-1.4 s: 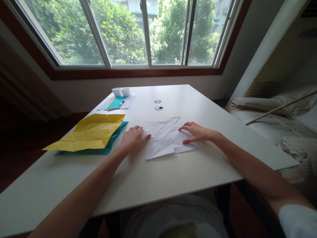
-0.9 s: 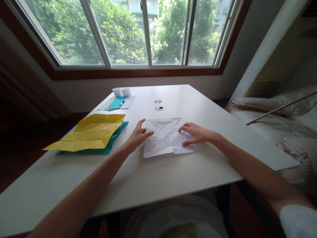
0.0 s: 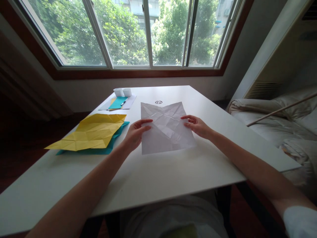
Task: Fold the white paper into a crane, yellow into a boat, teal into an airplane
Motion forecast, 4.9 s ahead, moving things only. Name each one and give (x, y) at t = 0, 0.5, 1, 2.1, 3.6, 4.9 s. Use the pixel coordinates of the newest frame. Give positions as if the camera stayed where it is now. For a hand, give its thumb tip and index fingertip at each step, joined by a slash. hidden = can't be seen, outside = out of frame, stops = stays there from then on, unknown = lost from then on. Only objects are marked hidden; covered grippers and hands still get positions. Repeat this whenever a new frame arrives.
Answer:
creased white paper: (166, 128) (169, 130) (170, 135) (176, 156) (170, 139) (168, 137)
left hand: (152, 127)/(152, 121) (155, 129)/(154, 124) (155, 129)/(155, 125) (160, 137)/(165, 128) (156, 129)/(156, 122) (155, 126)/(153, 123)

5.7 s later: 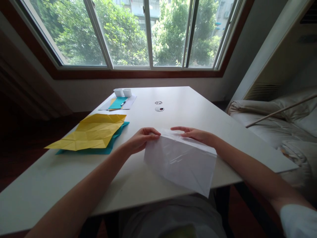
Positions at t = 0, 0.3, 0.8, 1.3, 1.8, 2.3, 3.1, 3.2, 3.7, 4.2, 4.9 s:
creased white paper: (181, 159) (177, 154) (173, 128) (172, 130) (170, 128) (168, 133) (167, 135) (167, 135) (167, 137) (169, 142) (170, 143)
left hand: (159, 137)/(158, 136) (155, 128)/(158, 120) (147, 120)/(149, 115) (156, 129)/(156, 123) (153, 125)/(153, 120) (157, 129)/(156, 121) (159, 127)/(158, 125) (159, 127)/(158, 125) (161, 129)/(160, 128) (167, 133)/(163, 132) (163, 131)/(167, 134)
right hand: (181, 136)/(172, 129) (183, 133)/(177, 129) (186, 120)/(184, 115) (183, 126)/(179, 118) (183, 124)/(181, 116) (182, 126)/(179, 119) (177, 126)/(176, 123) (178, 126)/(178, 123) (177, 129)/(175, 125) (176, 132)/(174, 128) (174, 133)/(175, 133)

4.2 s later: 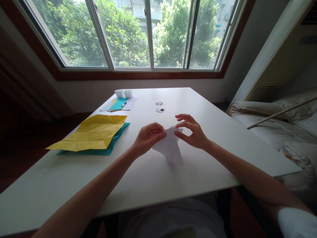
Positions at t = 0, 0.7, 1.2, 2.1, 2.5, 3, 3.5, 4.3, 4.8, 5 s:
creased white paper: (169, 143) (171, 145) (170, 145) (169, 143) (176, 147) (176, 145) (173, 139) stops
left hand: (168, 134)/(164, 134) (164, 132)/(167, 136) (161, 140)/(165, 137) (164, 144)/(165, 143) (169, 153)/(176, 152) (165, 155)/(175, 152) (164, 151)/(172, 147) (172, 158)/(176, 146) (167, 150)/(169, 142) (168, 150)/(169, 142)
right hand: (176, 133)/(174, 129) (175, 134)/(175, 134) (176, 136)/(172, 134) (175, 142)/(170, 138) (174, 142)/(168, 137) (179, 156)/(172, 134) (183, 155)/(173, 131) (178, 142)/(174, 137) (178, 139)/(178, 132) (178, 139)/(179, 132)

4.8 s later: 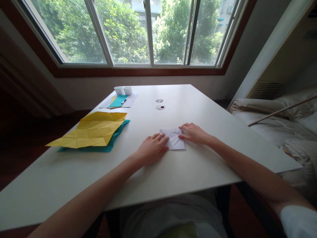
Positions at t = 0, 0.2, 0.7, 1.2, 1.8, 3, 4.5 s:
creased white paper: (173, 139) (172, 138) (174, 140) (178, 144) (172, 143) (173, 141) (168, 136)
left hand: (168, 147)/(170, 139) (168, 147)/(169, 138) (168, 150)/(170, 140) (172, 153)/(173, 143) (166, 150)/(170, 139) (162, 148)/(176, 146) (160, 144)/(172, 139)
right hand: (178, 136)/(178, 129) (179, 136)/(179, 128) (177, 133)/(180, 131) (175, 135)/(177, 132) (178, 141)/(174, 138) (171, 134)/(174, 130) (180, 131)/(176, 132)

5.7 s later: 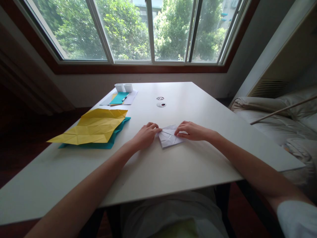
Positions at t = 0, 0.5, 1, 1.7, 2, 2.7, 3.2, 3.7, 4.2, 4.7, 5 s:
left hand: (154, 132)/(163, 130) (168, 143)/(173, 143) (168, 143)/(170, 141) (169, 143)/(172, 140) (168, 143)/(172, 139) (169, 142)/(173, 140) (169, 143)/(172, 139) (168, 143)/(172, 139) (172, 148)/(175, 149) (174, 150)/(176, 144) (169, 146)/(172, 143)
right hand: (178, 135)/(175, 137) (179, 135)/(171, 134) (187, 132)/(179, 129) (186, 131)/(179, 128) (186, 131)/(178, 131) (179, 132)/(177, 131) (175, 134)/(177, 132) (175, 150)/(174, 134) (178, 142)/(175, 134) (177, 142)/(172, 132) (179, 134)/(174, 133)

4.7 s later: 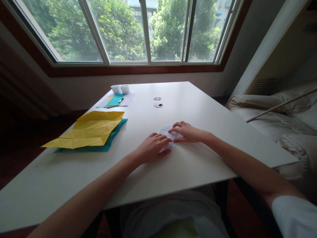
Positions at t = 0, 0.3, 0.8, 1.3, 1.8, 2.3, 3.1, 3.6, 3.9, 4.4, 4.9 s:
creased white paper: (170, 136) (169, 136) (170, 137) (168, 138) (166, 128) (165, 129) (170, 132) (170, 137) (169, 138) (168, 137) (166, 137)
left hand: (170, 150)/(172, 145) (165, 147)/(168, 144) (160, 139)/(163, 140) (159, 137)/(159, 132) (160, 130)/(157, 126) (158, 128)/(155, 127) (155, 138)/(160, 139) (159, 145)/(165, 149) (160, 142)/(167, 137) (161, 143)/(166, 137) (163, 148)/(165, 135)
right hand: (173, 142)/(168, 132) (175, 135)/(170, 133) (175, 133)/(176, 132) (175, 135)/(176, 133) (174, 129)/(175, 128) (173, 131)/(169, 124) (179, 131)/(175, 132) (182, 130)/(171, 133) (181, 134)/(170, 133) (180, 136)/(172, 137) (174, 132)/(173, 133)

